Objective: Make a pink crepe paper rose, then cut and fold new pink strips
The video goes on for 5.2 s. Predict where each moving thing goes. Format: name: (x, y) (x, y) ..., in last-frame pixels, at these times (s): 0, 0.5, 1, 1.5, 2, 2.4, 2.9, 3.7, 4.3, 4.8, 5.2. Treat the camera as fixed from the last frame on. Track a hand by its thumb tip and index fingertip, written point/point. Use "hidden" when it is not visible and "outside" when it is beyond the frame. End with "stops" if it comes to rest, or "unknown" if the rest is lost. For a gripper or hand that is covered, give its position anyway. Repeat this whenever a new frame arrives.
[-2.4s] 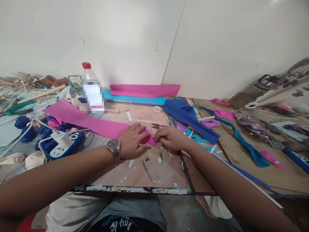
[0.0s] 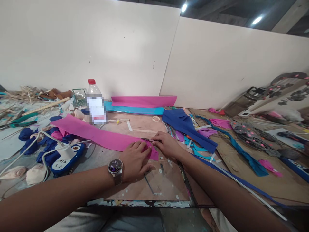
long pink crepe paper strip: (102, 137) (102, 138) (103, 137) (103, 137) (102, 137) (103, 138) (103, 139) (96, 133) (97, 135) (97, 135) (98, 138)
small metal thread snips: (148, 140) (153, 134) (150, 132) stops
left hand: (156, 167)/(153, 150) (156, 167)/(152, 151) (156, 167)/(152, 150) (156, 168)/(151, 149) (154, 166)/(151, 148) (154, 163)/(151, 146) (147, 147)/(146, 145) (143, 133)/(137, 131) (136, 145)/(138, 129) (125, 137)/(135, 132) (143, 154)/(143, 145)
right hand: (152, 141)/(149, 142) (156, 134)/(155, 135) (151, 142)/(143, 140) (152, 140)/(147, 139) (152, 139)/(153, 141) (152, 148)/(148, 146) (151, 147)/(146, 140) (158, 125)/(157, 118) (156, 130)/(157, 125) (150, 139)/(149, 131) (147, 139)/(148, 135)

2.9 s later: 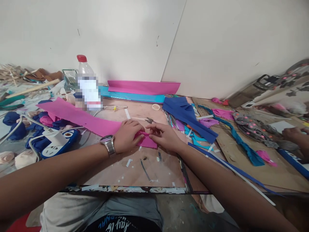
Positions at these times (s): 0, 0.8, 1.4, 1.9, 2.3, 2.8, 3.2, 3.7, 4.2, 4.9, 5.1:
long pink crepe paper strip: (98, 126) (88, 118) (90, 121) (90, 121) (91, 124) stops
left hand: (145, 135)/(145, 133) (141, 120)/(135, 118) (134, 133)/(137, 117) (122, 124)/(133, 119) (141, 142)/(141, 133) (133, 130)/(134, 138) (139, 134)/(139, 137) (138, 132)/(136, 137) (139, 126)/(138, 131) (138, 132)/(137, 136) (139, 131)/(140, 135)
right hand: (150, 135)/(145, 128) (159, 111)/(158, 103) (156, 117)/(157, 112) (149, 126)/(149, 119) (146, 127)/(148, 122) (150, 128)/(151, 121) (146, 132)/(147, 126) (142, 136)/(142, 130) (138, 140)/(142, 122) (144, 135)/(140, 132) (145, 134)/(141, 133)

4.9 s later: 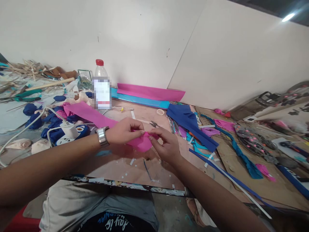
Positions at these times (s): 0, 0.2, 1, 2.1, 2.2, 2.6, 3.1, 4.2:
right hand: (150, 136)/(147, 133) (151, 136)/(147, 134) (151, 136)/(148, 136) (150, 137)/(150, 138) stops

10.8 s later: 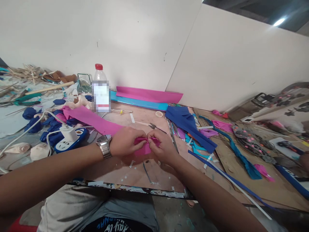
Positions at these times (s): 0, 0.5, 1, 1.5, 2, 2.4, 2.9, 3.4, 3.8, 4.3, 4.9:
left hand: (146, 142)/(145, 142) (147, 143)/(144, 146) (145, 143)/(138, 146) (146, 139)/(142, 144) (146, 138)/(140, 144) (143, 138)/(141, 143) (147, 140)/(139, 144) (140, 139)/(144, 143) (138, 139)/(143, 143) (145, 139)/(142, 143) (147, 138)/(144, 141)

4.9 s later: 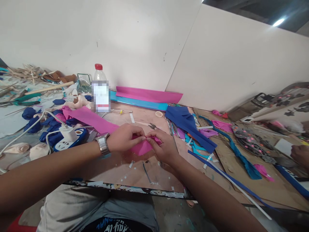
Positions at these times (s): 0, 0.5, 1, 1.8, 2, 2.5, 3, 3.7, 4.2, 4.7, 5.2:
left hand: (146, 138)/(143, 141) (146, 138)/(142, 139) (145, 137)/(143, 138) (145, 140)/(144, 141) (144, 140)/(142, 140) (145, 140)/(142, 142) (145, 140)/(139, 144) (145, 141)/(141, 145) (136, 139)/(140, 144) (143, 141)/(140, 146) (145, 139)/(142, 144)

